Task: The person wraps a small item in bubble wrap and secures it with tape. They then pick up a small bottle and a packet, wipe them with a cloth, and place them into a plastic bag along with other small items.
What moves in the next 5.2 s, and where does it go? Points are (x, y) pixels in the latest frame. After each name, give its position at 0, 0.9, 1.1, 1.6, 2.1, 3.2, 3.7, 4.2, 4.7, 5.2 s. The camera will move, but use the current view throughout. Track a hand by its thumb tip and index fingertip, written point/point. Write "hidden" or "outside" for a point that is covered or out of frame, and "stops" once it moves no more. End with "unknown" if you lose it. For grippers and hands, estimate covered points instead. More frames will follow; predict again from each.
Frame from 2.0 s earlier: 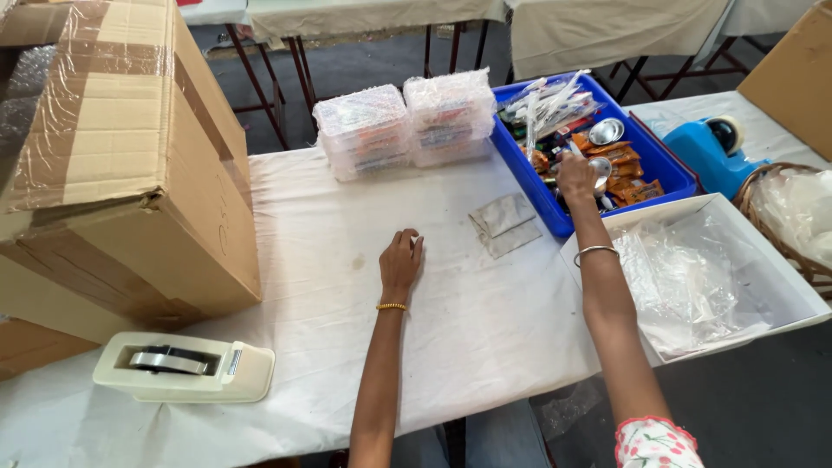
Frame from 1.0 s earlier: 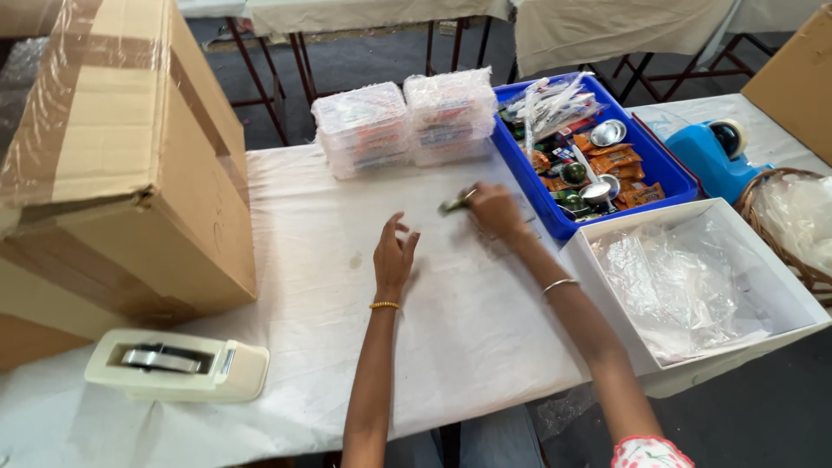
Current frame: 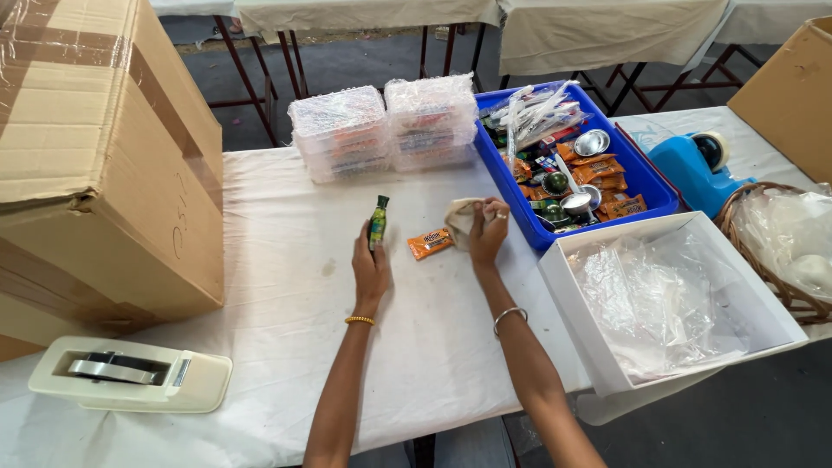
small green bottle: (378, 224) (440, 245) (447, 259) (435, 241) (418, 240) (432, 247) (448, 267) (442, 247) (437, 237) (430, 226)
beige wiping cloth: (462, 220) (445, 244) (457, 248) (428, 252) (446, 240) (448, 246) (461, 244) (445, 244) (456, 245) (438, 249)
left hand: (380, 240)/(368, 221) (432, 269)/(426, 244) (442, 274)/(435, 245) (414, 261)/(416, 243) (413, 256)/(403, 237) (423, 259)/(434, 252) (450, 285)/(448, 264) (441, 275)/(439, 267) (447, 285)/(440, 280) (447, 288)/(419, 241)
right hand: (475, 201)/(487, 207) (452, 242)/(447, 223) (468, 231)/(458, 214) (424, 259)/(418, 258) (463, 239)/(454, 227) (453, 241)/(431, 239) (476, 229)/(454, 227) (453, 239)/(436, 236) (476, 231)/(453, 228) (451, 245)/(423, 250)

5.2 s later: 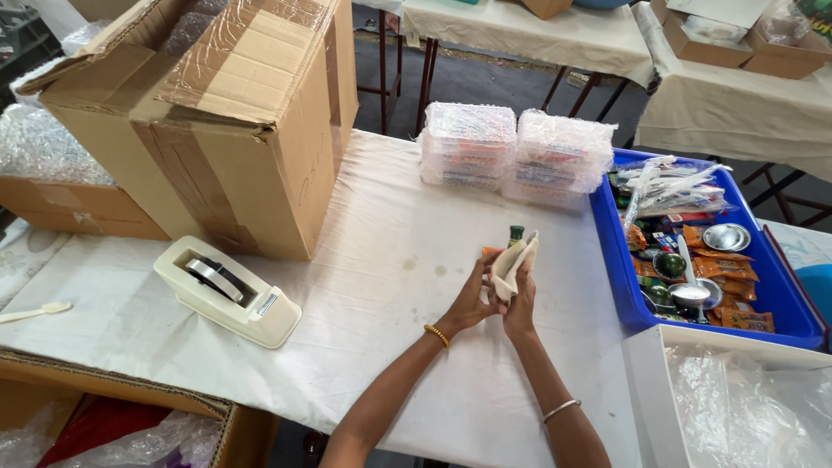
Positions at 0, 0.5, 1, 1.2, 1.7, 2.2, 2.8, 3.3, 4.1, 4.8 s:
small green bottle: (515, 242) (477, 263) (474, 255) (475, 255) (464, 246) (477, 263) (491, 299) (498, 280) (510, 249) (476, 250)
beige wiping cloth: (515, 265) (497, 273) (482, 277) (484, 285) (470, 280) (527, 257) (498, 279) (508, 267) (510, 265) (492, 262)
left hand: (511, 305)/(499, 252) (484, 273)/(487, 262) (478, 266)/(484, 258) (477, 266)/(484, 260) (462, 257)/(471, 247) (481, 267)/(487, 260) (484, 276)/(497, 292) (504, 295)/(501, 294) (497, 282)/(500, 298) (478, 274)/(453, 274)
right hand: (529, 265)/(499, 262) (498, 270)/(504, 263) (477, 280)/(499, 260) (488, 273)/(493, 277) (475, 273)/(467, 274) (537, 270)/(524, 275) (509, 275)/(482, 268) (526, 271)/(514, 272) (510, 271)/(497, 275) (478, 282)/(489, 258)

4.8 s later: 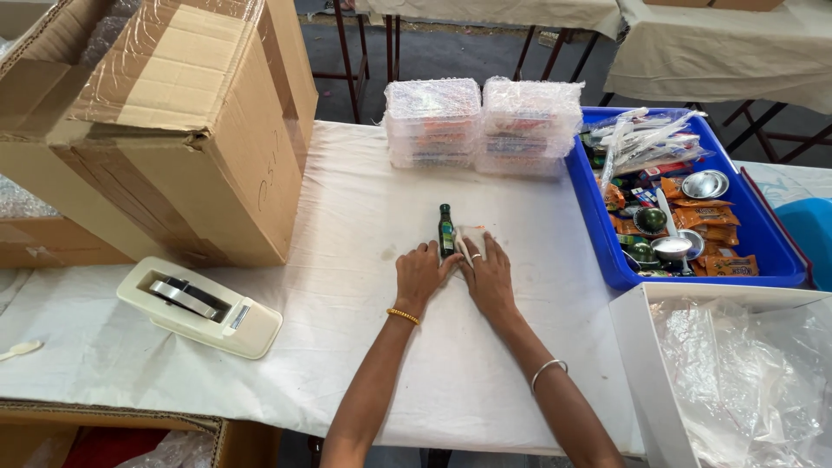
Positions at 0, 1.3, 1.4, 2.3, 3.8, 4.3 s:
orange packet: hidden (469, 244) (457, 236) hidden (491, 229) (494, 247)
beige wiping cloth: (471, 241) (513, 234) (514, 233) (499, 252) (488, 257) (508, 248)
left hand: (457, 254)/(433, 257) (474, 252)/(476, 242) (465, 245)/(465, 235) (486, 279)/(490, 264) (476, 263)/(464, 261) (491, 276)/(476, 231)
right hand: (459, 262)/(467, 236) (533, 240)/(529, 235) (537, 242)/(534, 232) (510, 242)/(497, 258) (492, 246)/(478, 240) (519, 240)/(492, 253)

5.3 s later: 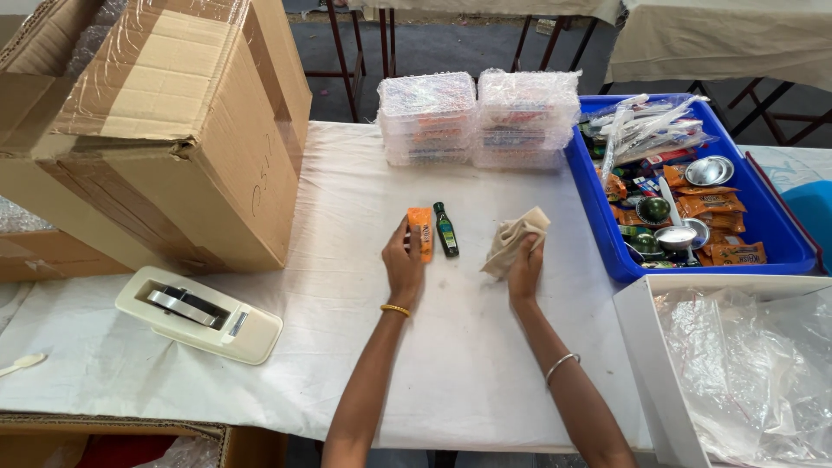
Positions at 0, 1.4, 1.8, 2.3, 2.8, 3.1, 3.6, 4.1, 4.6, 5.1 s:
small green bottle: (446, 230) (495, 260) (506, 232) (511, 255) (498, 232) (509, 238) (502, 226) (479, 250) (483, 265) (487, 258)
beige wiping cloth: (515, 242) (519, 243) (503, 246) (525, 257) (497, 253) (508, 254) (499, 255) (491, 253) (528, 243) (488, 239)
left hand: (421, 225)/(410, 218) (496, 274)/(492, 256) (483, 272)/(479, 236) (494, 281)/(490, 250) (493, 281)/(489, 250) (490, 273)/(492, 236) (496, 272)/(470, 227) (493, 265)/(480, 232) (493, 273)/(487, 243) (485, 277)/(488, 257)
right hand: (531, 236)/(521, 226) (533, 232)/(515, 224) (511, 240)/(495, 228) (552, 231)/(516, 218) (499, 245)/(501, 235) (532, 235)/(509, 225) (510, 238)/(489, 235) (505, 240)/(490, 265) (559, 239)/(530, 222) (491, 247)/(493, 246)

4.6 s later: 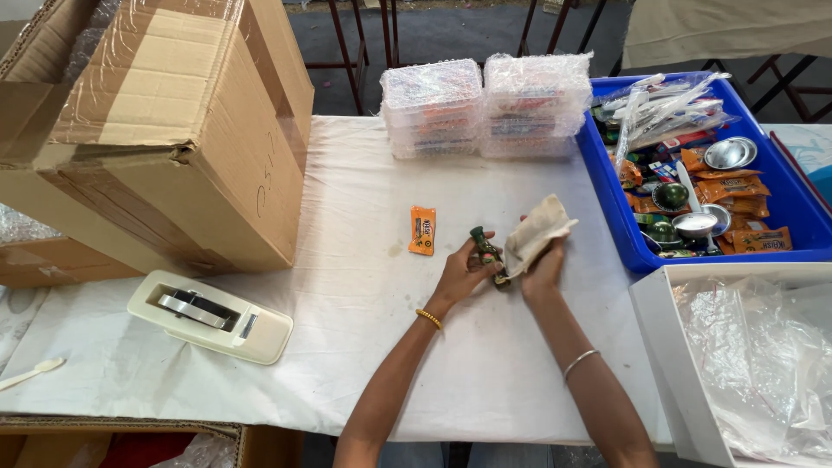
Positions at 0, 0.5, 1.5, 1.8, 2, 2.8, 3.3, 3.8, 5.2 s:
small green bottle: (490, 257) (494, 250) (451, 232) stops
beige wiping cloth: (537, 234) (495, 231) (515, 226) (526, 231) (528, 230) (559, 218) (551, 233) (564, 237) (500, 250)
small blue and red toothpaste box: hidden hidden hidden hidden hidden (496, 183) (527, 250) (542, 260) (489, 228)
left hand: (501, 265)/(494, 235) (493, 269)/(495, 249) (636, 180)/(649, 174) (662, 151)/(662, 151) (671, 143)/(674, 132) (488, 209)/(485, 200) (520, 260)/(526, 252) (540, 270)/(531, 259) (484, 223)/(484, 209)
right hand: (569, 229)/(538, 212) (499, 239)/(500, 238) (528, 238)/(531, 235) (541, 231)/(544, 231) (544, 230)/(545, 232) (575, 215)/(559, 199) (565, 215)/(547, 216) (586, 219)/(569, 216) (497, 242)/(507, 227)

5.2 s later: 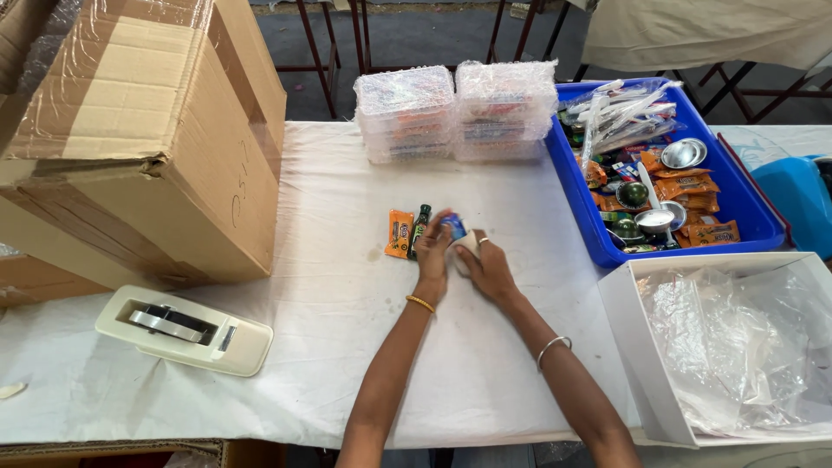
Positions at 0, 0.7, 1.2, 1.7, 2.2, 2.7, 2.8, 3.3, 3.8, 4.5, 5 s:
small green bottle: (419, 231) (419, 231) (419, 231) (419, 231) (419, 231) (419, 231) (419, 231) (417, 232) (395, 231) (400, 237) (409, 236)
beige wiping cloth: (465, 251) (483, 252) (481, 236) (516, 235) (551, 213) (523, 228) stops
small blue and red toothpaste box: (454, 229) (458, 229) (479, 219) (491, 269) (477, 234) (445, 232) (444, 235) (468, 229) (464, 229) (450, 229) (455, 236)
left hand: (449, 224)/(449, 210) (486, 239)/(480, 221) (474, 240)/(466, 223) (493, 257)/(493, 267) (480, 244)/(468, 241) (434, 230)/(417, 210) (411, 228)/(390, 211) (422, 242)/(407, 229) (383, 231)/(377, 228) (405, 242)/(392, 236) (415, 242)/(402, 241)
right hand: (461, 243)/(472, 227) (493, 226)/(489, 252) (478, 239)/(475, 221) (529, 216)/(508, 230) (550, 213)/(562, 205) (449, 247)/(467, 214) (432, 265)/(440, 230) (450, 250)/(459, 236) (463, 242)/(473, 235) (431, 253)/(446, 225) (692, 293)/(705, 280)

